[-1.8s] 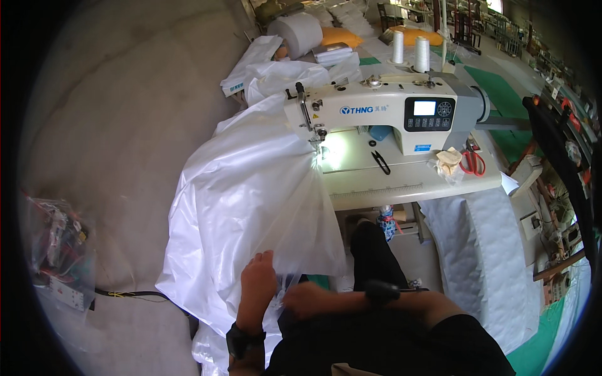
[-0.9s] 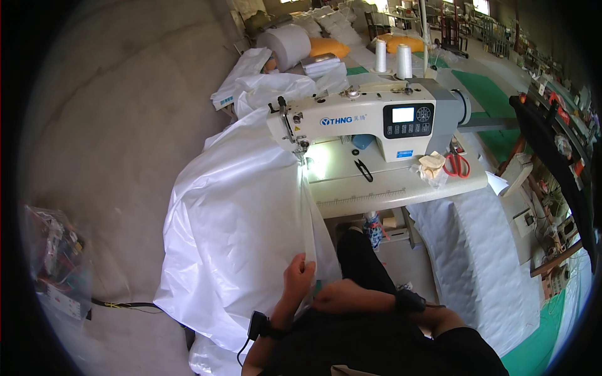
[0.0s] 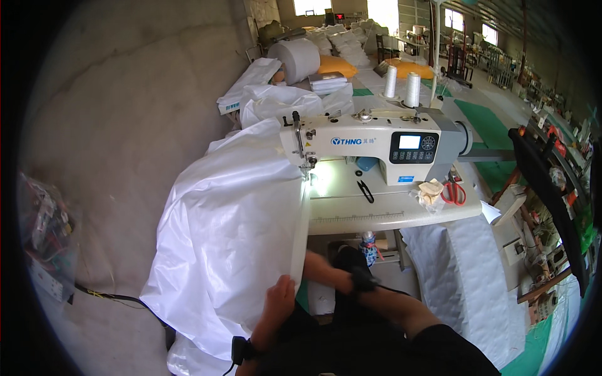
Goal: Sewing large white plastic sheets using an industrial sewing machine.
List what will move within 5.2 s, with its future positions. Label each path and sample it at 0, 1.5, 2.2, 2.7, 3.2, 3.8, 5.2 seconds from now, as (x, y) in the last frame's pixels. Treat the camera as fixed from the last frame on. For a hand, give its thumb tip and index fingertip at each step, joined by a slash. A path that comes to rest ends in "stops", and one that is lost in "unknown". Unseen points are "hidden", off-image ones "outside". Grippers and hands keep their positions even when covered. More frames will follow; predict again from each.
large white plastic sheet: (231, 230) (233, 221) (234, 216) (235, 210) (231, 215) (220, 224) (204, 223)
left hand: (292, 283)/(290, 284) (305, 252)/(306, 250) (264, 210)/(257, 199) (262, 187)/(255, 178) (259, 192)/(254, 182) (306, 304)/(306, 297) (185, 223)/(185, 218)
right hand: (295, 263)/(292, 259) (307, 233)/(314, 213) (307, 217)/(310, 202) (309, 199)/(309, 188) (306, 201)/(308, 190) (251, 271)/(243, 259) (317, 307)/(316, 300)

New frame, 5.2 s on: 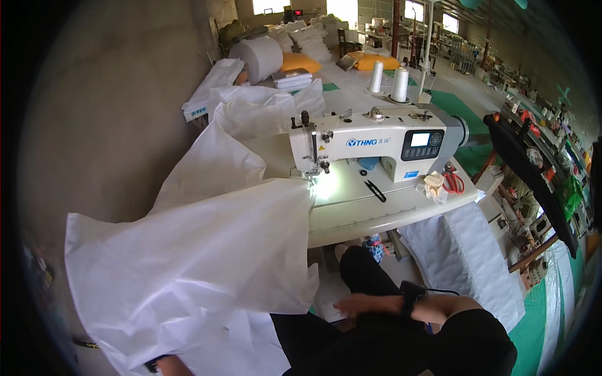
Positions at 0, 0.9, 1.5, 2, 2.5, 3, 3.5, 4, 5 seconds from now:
large white plastic sheet: (202, 254) (247, 260) (241, 255) (245, 242) (237, 251) (240, 270) (241, 272) (238, 272) (251, 265)
left hand: (181, 257)/(178, 251) (254, 336)/(252, 331) (294, 346)/(293, 344) (261, 240)/(253, 225) (252, 215)/(244, 204) (256, 257)/(249, 245) (283, 283)/(283, 278) (239, 278)/(233, 280) (282, 301)/(277, 300)
right hand: (340, 316)/(335, 309) (338, 215)/(340, 214) (323, 184)/(325, 188) (316, 328)/(311, 319) (308, 340)/(298, 327) (327, 318)/(320, 327) (332, 290)/(334, 299) (309, 289)/(302, 292) (324, 303)/(319, 312)

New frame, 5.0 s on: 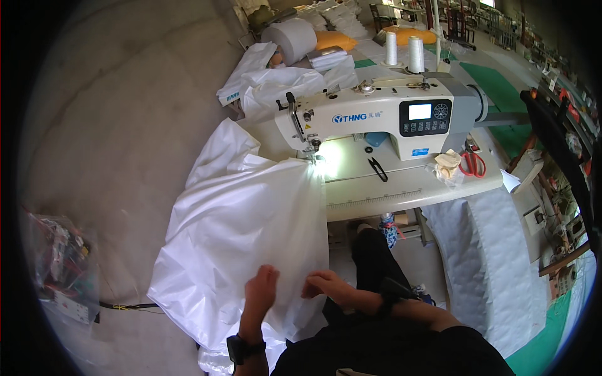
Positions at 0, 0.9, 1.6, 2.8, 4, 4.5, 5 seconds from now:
left hand: (270, 271)/(267, 269) (252, 273)/(251, 262) (229, 267)/(232, 277) (284, 239)/(280, 235) (297, 235)/(293, 236) (304, 246)/(305, 237) (308, 244)/(305, 234)
right hand: (309, 279)/(305, 287) (320, 282)/(318, 292) (289, 219)/(281, 221) (274, 290)/(275, 283) (284, 275)/(280, 273) (283, 301)/(275, 298) (315, 233)/(310, 238)

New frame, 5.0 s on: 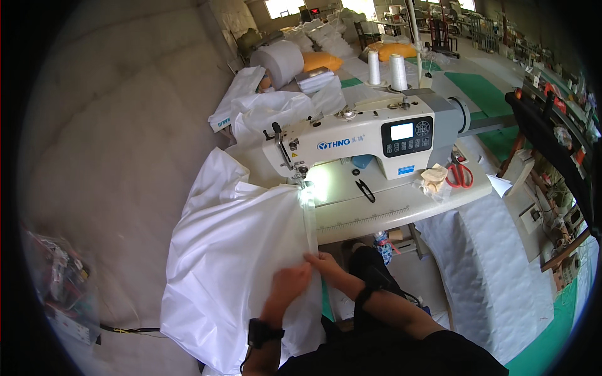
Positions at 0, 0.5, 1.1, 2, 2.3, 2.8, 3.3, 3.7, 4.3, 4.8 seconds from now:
large white plastic sheet: (240, 258) (240, 253) (242, 246) (240, 247) (240, 249) stops
left hand: (301, 267)/(299, 257) (264, 207)/(264, 207) (303, 202)/(304, 196) (304, 202)/(306, 194) (304, 202)/(307, 194) (304, 200)/(306, 193) (305, 202)/(306, 193) (303, 202)/(306, 193) (293, 206)/(298, 198) (301, 202)/(305, 196)
right hand: (307, 255)/(303, 260) (302, 261)/(302, 270) (313, 190)/(318, 190) (317, 202)/(313, 198) (319, 193)/(323, 189) (314, 204)/(317, 195) (312, 206)/(315, 203) (308, 200)/(315, 197) (304, 206)/(307, 206) (309, 217)/(312, 214)

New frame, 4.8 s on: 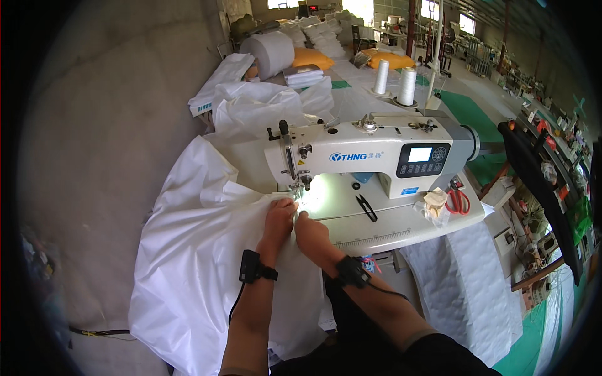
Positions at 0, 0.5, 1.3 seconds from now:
left hand: (293, 211)/(297, 204) (291, 214)/(297, 206) (265, 222)/(253, 210)

